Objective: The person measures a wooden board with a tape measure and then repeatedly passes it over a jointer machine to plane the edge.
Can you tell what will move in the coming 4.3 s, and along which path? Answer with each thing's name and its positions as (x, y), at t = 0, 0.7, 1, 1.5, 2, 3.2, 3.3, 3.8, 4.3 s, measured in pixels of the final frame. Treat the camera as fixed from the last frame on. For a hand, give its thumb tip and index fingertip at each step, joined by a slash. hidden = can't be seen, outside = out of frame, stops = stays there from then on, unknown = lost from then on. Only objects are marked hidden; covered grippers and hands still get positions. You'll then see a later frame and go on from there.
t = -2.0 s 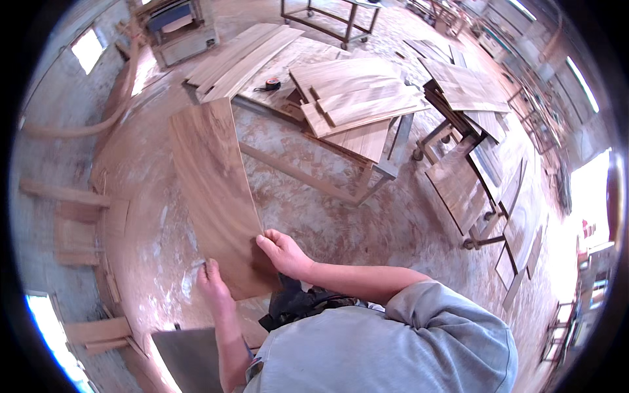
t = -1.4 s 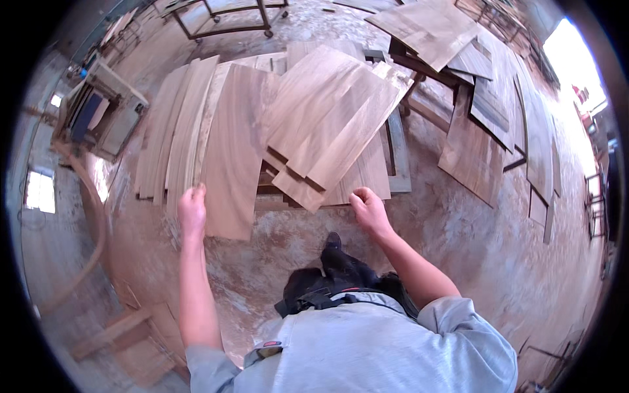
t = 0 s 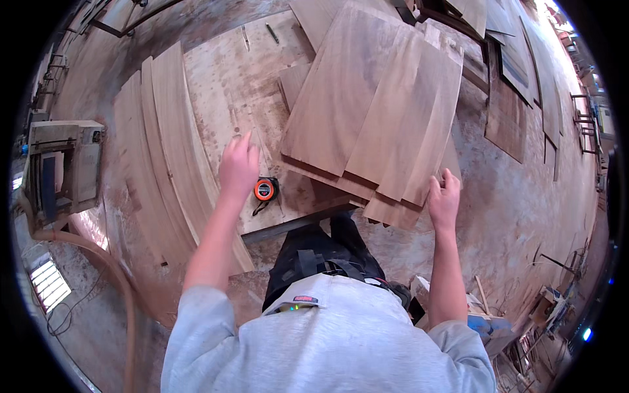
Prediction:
orange and black tape measure: (264, 189) (267, 215) (334, 199) (350, 198) (253, 112) (269, 124) (270, 124) (272, 122) (275, 117)
left hand: (257, 149)/(252, 134) (263, 202)/(270, 192) (339, 185)/(338, 175) (355, 203)/(368, 179) (263, 116)/(260, 116) (288, 123)/(277, 122) stops
right hand: (434, 180)/(445, 171) (342, 223)/(341, 210) (350, 194)/(342, 185) (360, 192)/(355, 192) (430, 181)/(425, 181) stops

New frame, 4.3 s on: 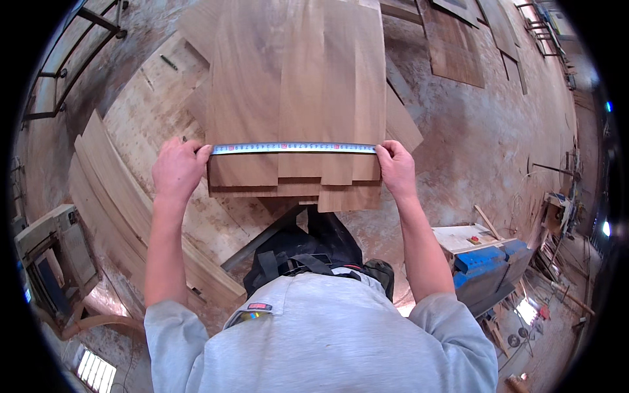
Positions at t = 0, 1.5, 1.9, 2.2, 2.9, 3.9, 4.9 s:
orange and black tape measure: (194, 151) (192, 155) (192, 155) (195, 154) (194, 155) (194, 155) (207, 223)
left hand: (207, 148)/(200, 152) (210, 147)/(204, 152) (210, 148)/(203, 151) (212, 147)/(203, 152) (211, 146)/(204, 152) (211, 147)/(203, 152) (210, 215)/(193, 204)
right hand: (379, 147)/(382, 148) (289, 160)/(290, 146) (289, 160)/(289, 146) unknown

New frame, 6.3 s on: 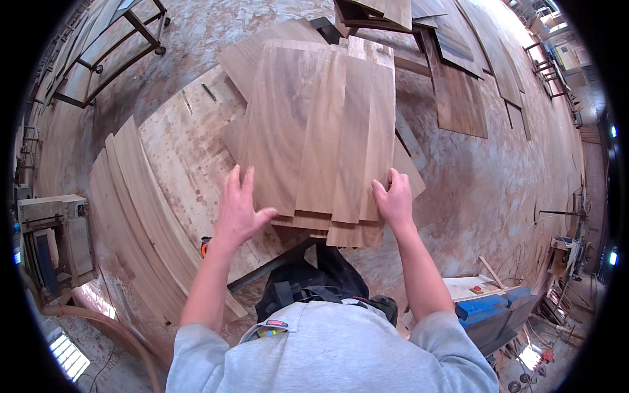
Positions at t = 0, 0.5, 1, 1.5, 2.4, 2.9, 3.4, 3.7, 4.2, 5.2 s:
narrow wooden strip with dark patch: (106, 246) (106, 246) (106, 246) (106, 246) (106, 246) (106, 246) (109, 287) (111, 284) (122, 309) (490, 293)
long wide pale plank: (155, 216) (155, 216) (155, 216) (155, 216) (167, 229) stops
left hand: (267, 206)/(249, 171) (275, 204)/(260, 172) (267, 230)/(245, 214) (221, 317)/(221, 314) (218, 308)/(223, 307) (162, 305)/(154, 305) (162, 297)/(153, 299) (160, 298)/(157, 297) (165, 321)/(163, 309) (477, 297)/(481, 291)
right hand: (374, 185)/(392, 170) (375, 192)/(391, 171) (376, 180)/(394, 159) (339, 238)/(332, 220) (239, 292)/(239, 284) (241, 294)/(243, 290) (247, 296)/(250, 291) (252, 292)/(256, 284) (207, 327)/(208, 313) (419, 345)/(439, 340)

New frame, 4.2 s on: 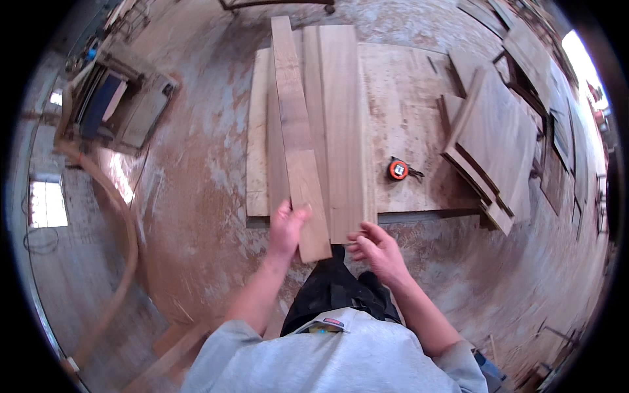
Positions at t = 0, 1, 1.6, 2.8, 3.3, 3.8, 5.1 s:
narrow wooden strip with dark patch: (298, 142) (544, 295) (529, 329) (502, 373) outside outside outside
left hand: (305, 206)/(309, 193) (538, 308)/(539, 307) (541, 313)/(535, 322) (508, 374)/(504, 377) outside outside outside
right hand: (359, 238)/(358, 226) (475, 351)/(488, 353) (479, 368)/(480, 366) (478, 377)/(476, 380) (449, 388)/(452, 385) outside outside

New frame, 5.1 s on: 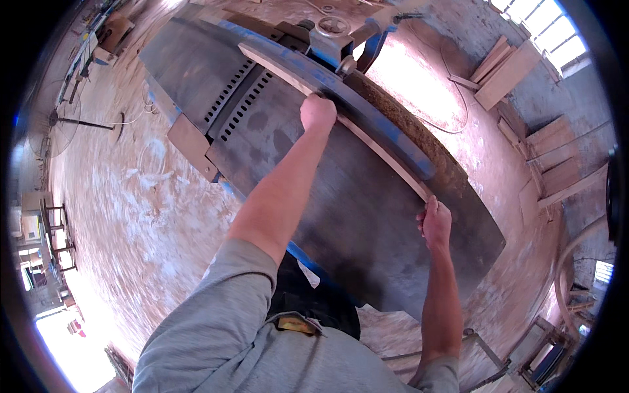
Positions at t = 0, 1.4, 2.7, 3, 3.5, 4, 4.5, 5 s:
narrow wooden strip with dark patch: (342, 116) (240, 49) (335, 144) (369, 141) (359, 132) (330, 109) (296, 85) (262, 61)
left hand: (322, 103)/(322, 103) (224, 39)/(228, 42) (323, 137)/(325, 139) (362, 135)/(356, 136) (352, 122)/(339, 116) (315, 93)/(309, 92) (280, 74)/(283, 75) (245, 52)/(252, 54)
right hand: (434, 197)/(424, 211) (292, 78)/(296, 92) (443, 250)/(434, 250) (463, 239)/(454, 242) (459, 224)/(451, 238) (432, 195)/(425, 209) (396, 158)/(390, 172) (346, 114)/(343, 131)

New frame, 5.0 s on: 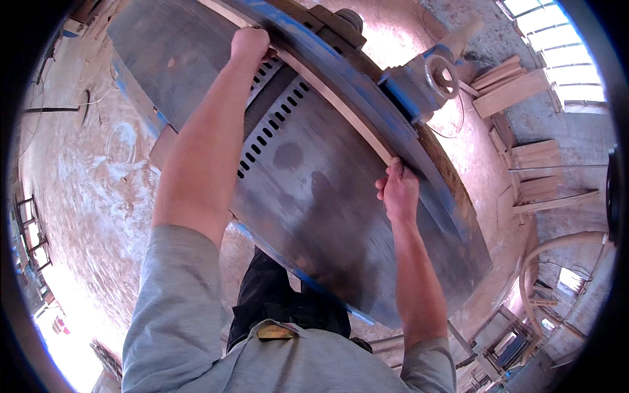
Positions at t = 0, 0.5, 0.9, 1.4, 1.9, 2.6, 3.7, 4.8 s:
narrow wooden strip with dark patch: (293, 61) (255, 32) (235, 19) (217, 20) (277, 148) (399, 192) (390, 163) (297, 64)
left hand: (264, 39)/(273, 43) (223, 11)/(225, 20) (207, 2)/(213, 6) (219, 32)/(225, 33) (214, 94)/(243, 96) (413, 204)/(409, 201) (382, 147)/(373, 142) (269, 41)/(274, 51)
right hand: (396, 158)/(386, 173) (339, 94)/(333, 114) (301, 61)/(298, 81) (274, 63)/(271, 72) (368, 246)/(372, 231) (450, 284)/(455, 279) (458, 250)/(449, 261) (401, 165)/(390, 176)

